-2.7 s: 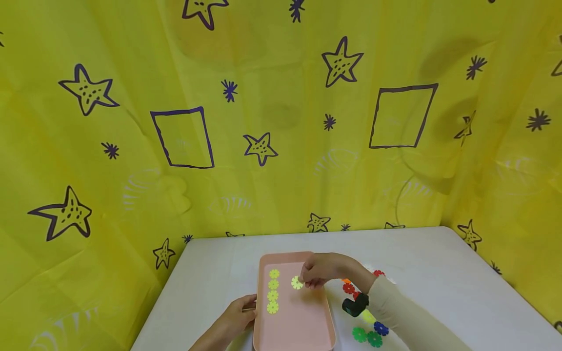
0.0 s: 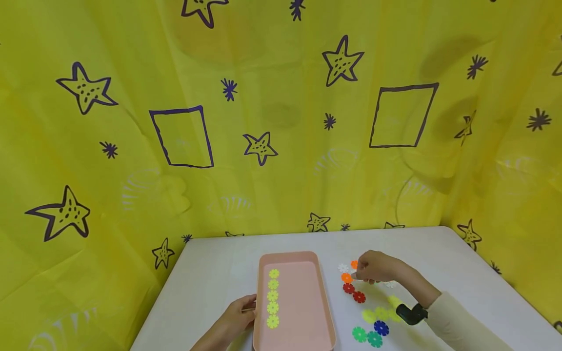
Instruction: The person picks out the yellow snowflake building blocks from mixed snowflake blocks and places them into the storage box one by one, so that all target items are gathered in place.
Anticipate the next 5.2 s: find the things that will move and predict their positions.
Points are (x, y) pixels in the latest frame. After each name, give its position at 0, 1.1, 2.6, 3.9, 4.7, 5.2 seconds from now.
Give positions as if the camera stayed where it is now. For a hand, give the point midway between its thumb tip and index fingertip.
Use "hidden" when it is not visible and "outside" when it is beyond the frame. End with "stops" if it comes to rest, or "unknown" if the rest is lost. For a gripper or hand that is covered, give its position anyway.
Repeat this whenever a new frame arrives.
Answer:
yellow snowflake block: (369, 316) (367, 315) (369, 308) (312, 258) (286, 268) (285, 272)
right hand: (361, 280) (372, 315) (377, 307) (321, 263) (293, 271) (297, 275)

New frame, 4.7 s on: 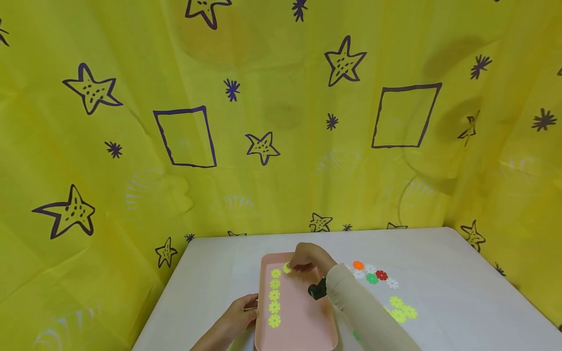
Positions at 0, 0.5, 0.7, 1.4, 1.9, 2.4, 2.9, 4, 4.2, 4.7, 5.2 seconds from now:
yellow snowflake block: (384, 314) (384, 314) (384, 314) (384, 314) (384, 314) (384, 314) (381, 310) (380, 303) (381, 302) (377, 296) (355, 269)
right hand: (295, 271) (298, 275) (298, 275) (301, 265) (335, 263) (372, 287) (383, 307) (387, 302) (388, 302) (386, 296) (364, 275)

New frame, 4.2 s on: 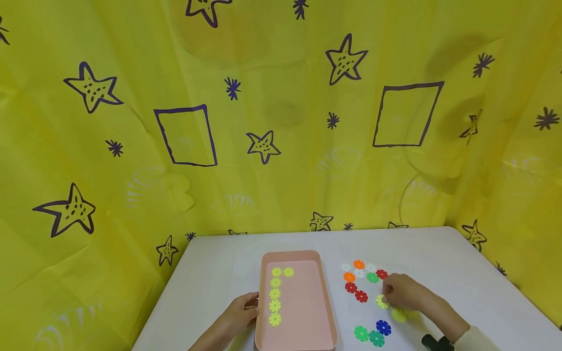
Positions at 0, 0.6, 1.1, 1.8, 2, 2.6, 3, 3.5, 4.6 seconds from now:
yellow snowflake block: (382, 301) (378, 295) (355, 269) (304, 265) (295, 271) (289, 282) stops
right hand: (388, 301) (387, 295) (365, 274) (313, 268) (306, 272) (297, 284) (295, 285) (296, 284) (355, 272)

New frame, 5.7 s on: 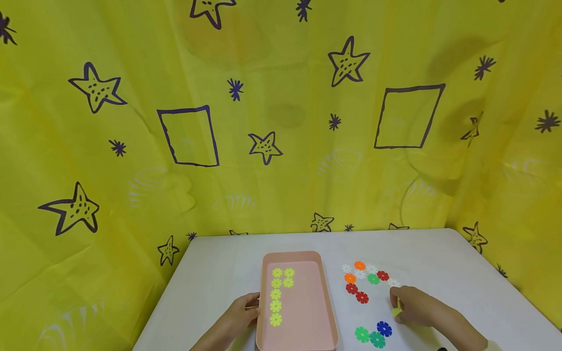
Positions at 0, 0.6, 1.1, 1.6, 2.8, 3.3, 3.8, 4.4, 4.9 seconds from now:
yellow snowflake block: (397, 312) (398, 312) (395, 311) (388, 302) (336, 266) (305, 272) (289, 287) (287, 293) (288, 294)
right hand: (398, 316) (401, 316) (402, 311) (397, 303) (344, 269) (314, 274) (298, 288) stops

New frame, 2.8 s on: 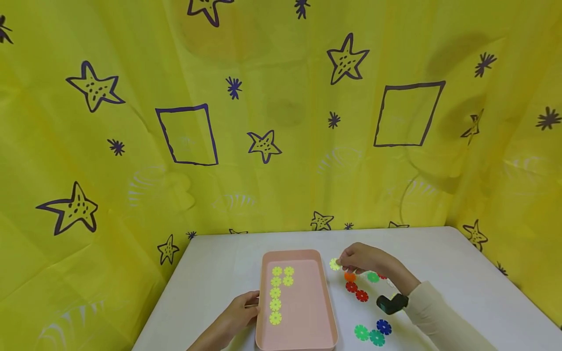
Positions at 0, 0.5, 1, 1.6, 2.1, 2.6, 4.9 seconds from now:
yellow snowflake block: (335, 264) (304, 270) (288, 286) (287, 292) stops
right hand: (344, 268) (314, 272) (297, 287) (296, 294) (297, 290) (305, 278) unknown

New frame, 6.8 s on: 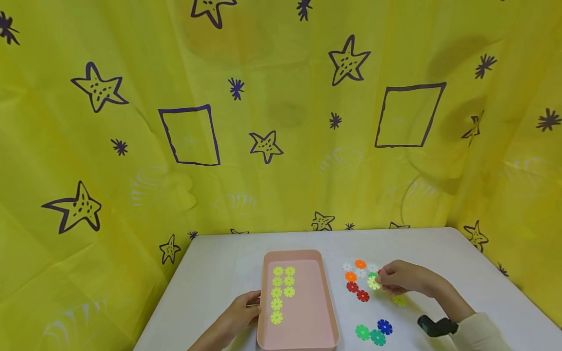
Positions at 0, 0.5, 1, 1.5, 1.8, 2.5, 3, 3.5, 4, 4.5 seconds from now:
yellow snowflake block: (374, 282) (328, 272) (298, 289) (290, 302) stops
right hand: (384, 286) (337, 275) (307, 289) (300, 301) (299, 304) (298, 301) (322, 274) (374, 277) (405, 296) (407, 300)

